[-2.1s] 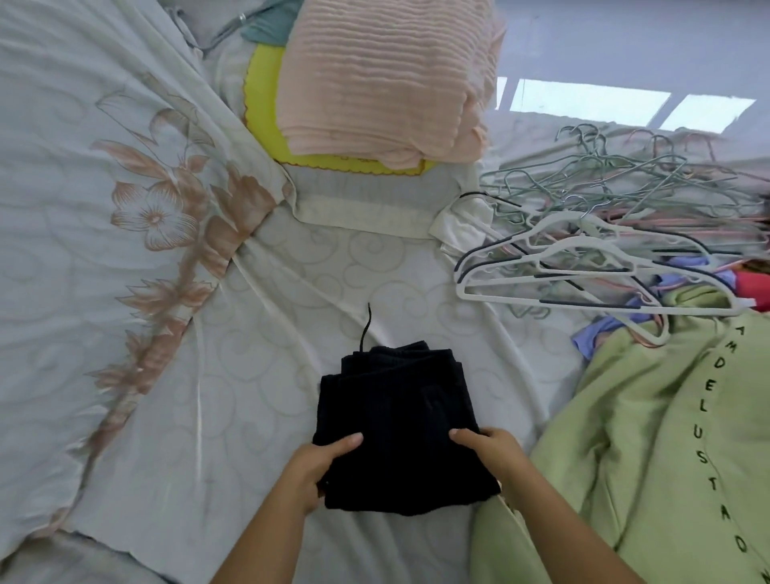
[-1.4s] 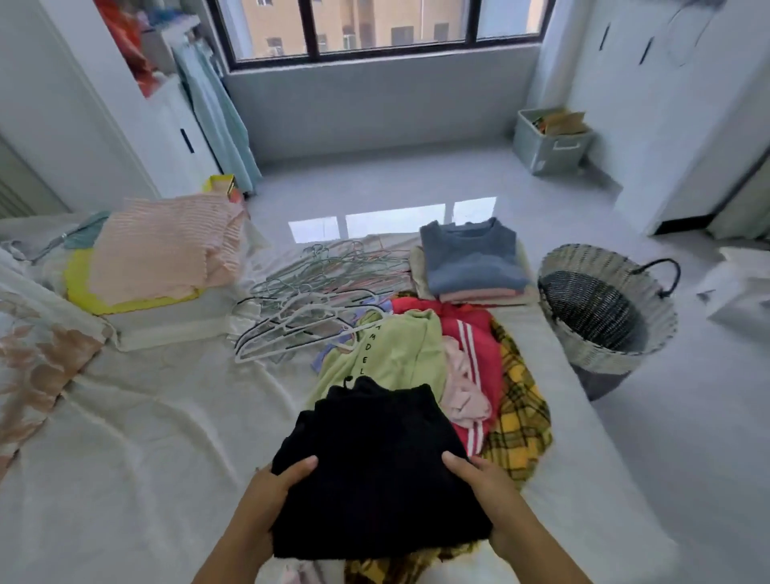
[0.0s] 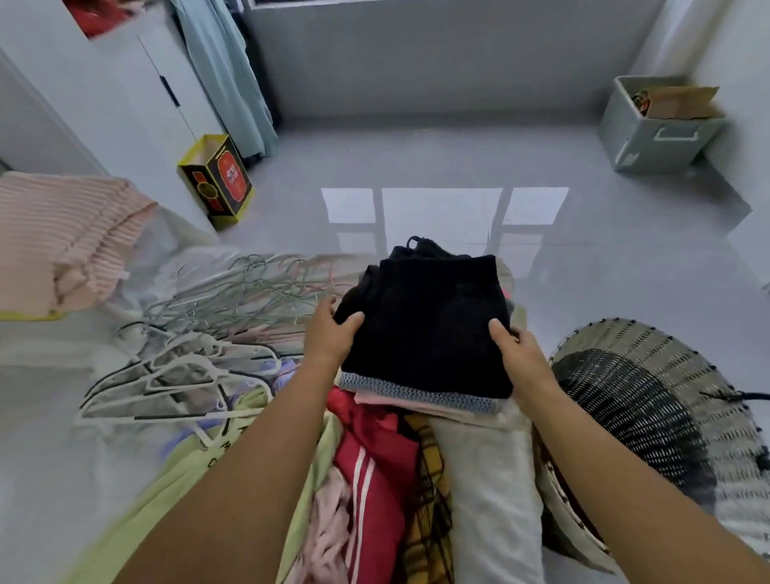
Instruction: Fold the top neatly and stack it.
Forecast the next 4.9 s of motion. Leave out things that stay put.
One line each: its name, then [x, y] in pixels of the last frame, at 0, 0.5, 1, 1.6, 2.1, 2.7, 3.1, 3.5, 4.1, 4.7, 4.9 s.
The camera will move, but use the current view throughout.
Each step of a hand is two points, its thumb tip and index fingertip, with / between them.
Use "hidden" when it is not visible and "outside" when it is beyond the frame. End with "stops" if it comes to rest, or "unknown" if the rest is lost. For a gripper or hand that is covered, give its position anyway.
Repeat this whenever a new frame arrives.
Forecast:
light green hoodie with black lettering: [186, 476] [186, 476] [191, 537] outside outside hidden hidden hidden hidden hidden hidden
left hand: [362, 315]/[342, 300] [410, 360]/[399, 341] [247, 517]/[209, 486] outside outside unknown
right hand: [490, 318]/[490, 322] [456, 350]/[462, 326] [432, 409]/[436, 384] [260, 488]/[274, 504] outside/[177, 566] unknown

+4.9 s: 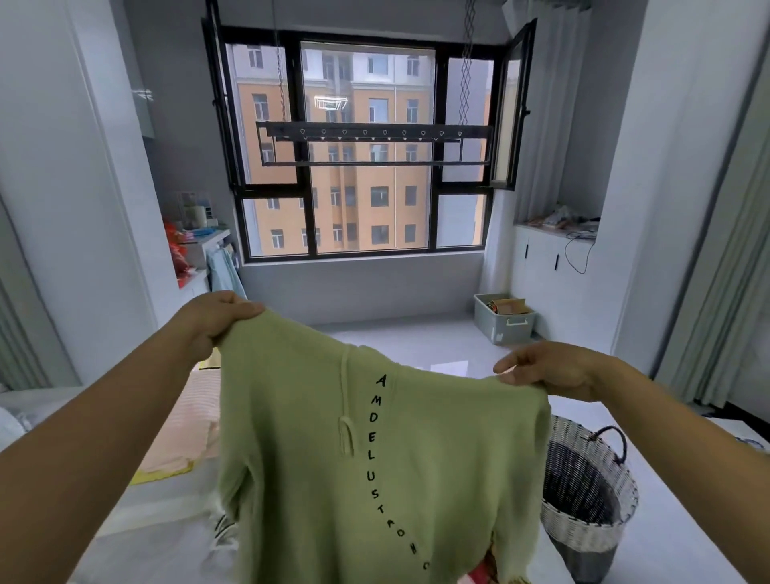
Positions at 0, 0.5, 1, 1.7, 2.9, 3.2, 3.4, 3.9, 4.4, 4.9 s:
light green hoodie with black lettering: [385, 464] [380, 445] [356, 454] [299, 505] [93, 436] [83, 480] [105, 576] outside outside outside
left hand: [267, 305]/[251, 312] [249, 310]/[243, 319] [189, 293]/[181, 304] [82, 352]/[65, 379] outside outside outside outside outside outside
right hand: [498, 379]/[494, 375] [497, 321]/[492, 326] [464, 323]/[476, 330] [405, 328]/[420, 339] [196, 337]/[207, 344] [200, 431]/[215, 437] [213, 563]/[230, 563] outside outside outside

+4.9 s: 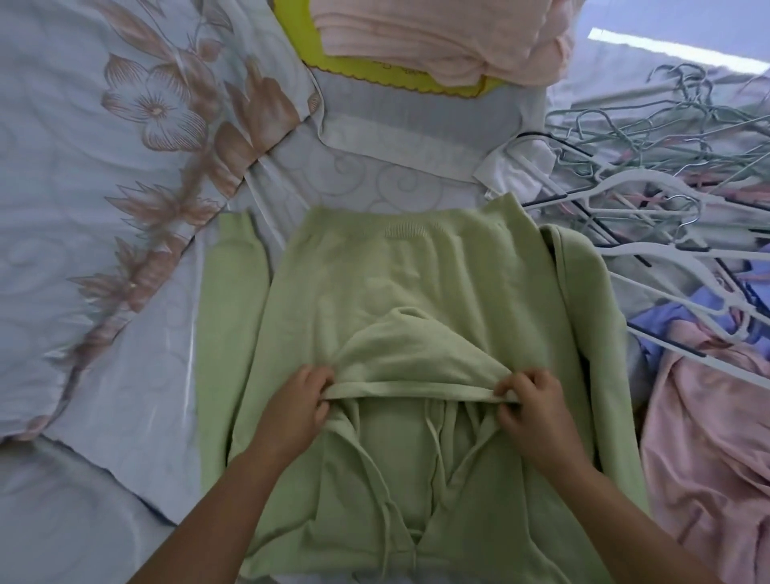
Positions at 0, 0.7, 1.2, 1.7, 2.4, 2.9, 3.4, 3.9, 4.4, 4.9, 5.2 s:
left hand: [324, 401]/[333, 377] [341, 366]/[336, 377] [368, 336]/[354, 347] [344, 341]/[326, 341] [393, 421]/[388, 387] [366, 434]/[352, 446] [319, 443]/[317, 465] [326, 468]/[320, 481] [411, 429]/[385, 401] [461, 416]/[451, 419] [451, 372]/[429, 358]
right hand: [499, 407]/[497, 395] [479, 365]/[483, 364] [466, 338]/[472, 350] [435, 378]/[424, 343] [405, 422]/[391, 396] [499, 391]/[519, 367] [367, 359]/[378, 359] [343, 353]/[357, 339] [516, 394]/[523, 410] [495, 377]/[478, 374] [496, 387]/[469, 369]

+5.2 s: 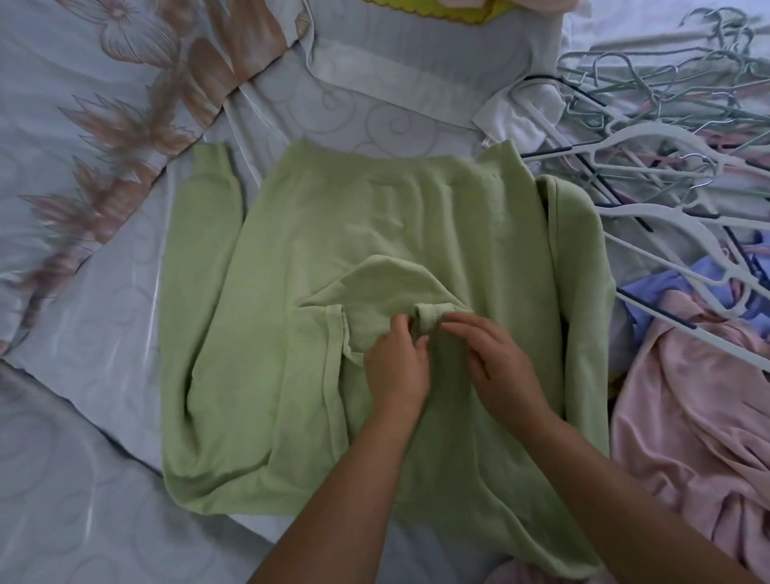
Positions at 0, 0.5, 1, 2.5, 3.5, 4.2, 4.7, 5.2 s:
light green hoodie with black lettering: [385, 337] [386, 336] [385, 332] [355, 331] [418, 337] [431, 344] [411, 356] [392, 331]
left hand: [424, 327]/[404, 312] [417, 351]/[407, 348] [428, 352]/[426, 310] [175, 305]/[167, 308] [268, 238]/[263, 242] [364, 385]/[350, 362] [274, 497]/[292, 464] [268, 472]/[289, 463]
right hand: [467, 342]/[443, 324] [468, 311]/[469, 314] [442, 355]/[443, 324] [280, 316]/[267, 308] [397, 313]/[407, 324] [517, 295]/[514, 288] [540, 208]/[537, 207] [362, 136]/[367, 129]

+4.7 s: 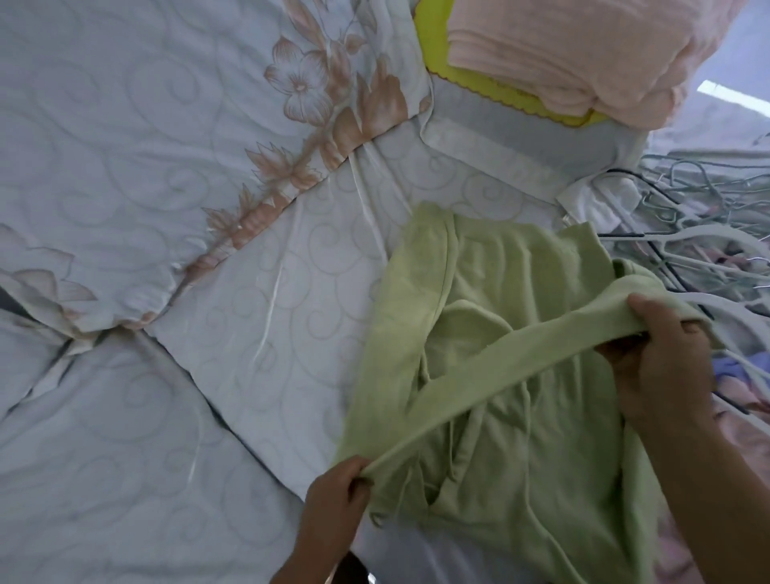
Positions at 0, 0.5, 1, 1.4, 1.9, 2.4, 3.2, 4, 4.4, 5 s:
light green hoodie with black lettering: [505, 385] [484, 363] [485, 357] [497, 370] [500, 380] [496, 380] [456, 364] [446, 359] [437, 354] [444, 366]
left hand: [365, 480]/[378, 458] [352, 462]/[366, 459] [359, 492]/[365, 463] [342, 517]/[340, 508] [346, 463]/[332, 436] [556, 420]/[555, 418] [368, 370]/[366, 369] [353, 337]/[368, 329] [300, 333]/[316, 319] [265, 268]/[284, 254]
right hand: [631, 291]/[631, 291] [486, 210]/[493, 207] [399, 331]/[416, 298] [396, 416]/[408, 379] [497, 416]/[514, 387] [578, 431]/[582, 418] [539, 379]/[542, 368] [536, 304]/[555, 306] [483, 277]/[485, 268] [440, 449]/[437, 454]

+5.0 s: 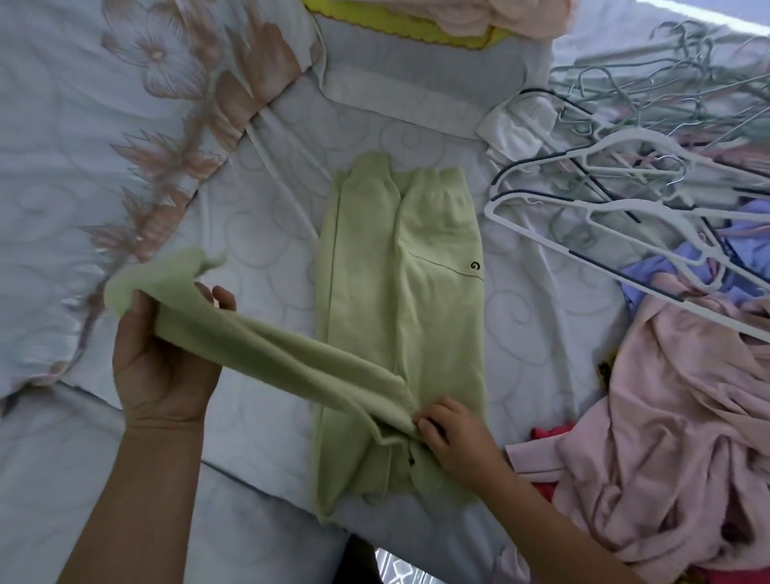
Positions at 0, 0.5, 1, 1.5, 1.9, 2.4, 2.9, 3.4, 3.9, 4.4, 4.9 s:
light green hoodie with black lettering: [397, 337] [409, 347] [407, 344] [414, 334] [412, 327] [404, 328] [402, 347] [404, 241] [401, 233] [423, 344] [441, 386]
left hand: [157, 286]/[179, 264] [144, 276]/[151, 231] [90, 286]/[104, 244] [336, 105]/[345, 94] [398, 316]/[365, 300] [347, 390]/[327, 393] [343, 432]/[328, 429] [308, 211]/[329, 209] [336, 261]/[323, 269] [360, 377]/[337, 377] [389, 402]/[384, 395]
right hand: [415, 417]/[414, 420] [443, 488]/[429, 467] [395, 496]/[398, 463] [443, 446]/[452, 449] [445, 439]/[447, 449] [452, 421]/[484, 410] [463, 445]/[462, 435] [496, 195]/[473, 227] [465, 249]/[474, 254] [481, 385]/[506, 386] [502, 397]/[499, 397]

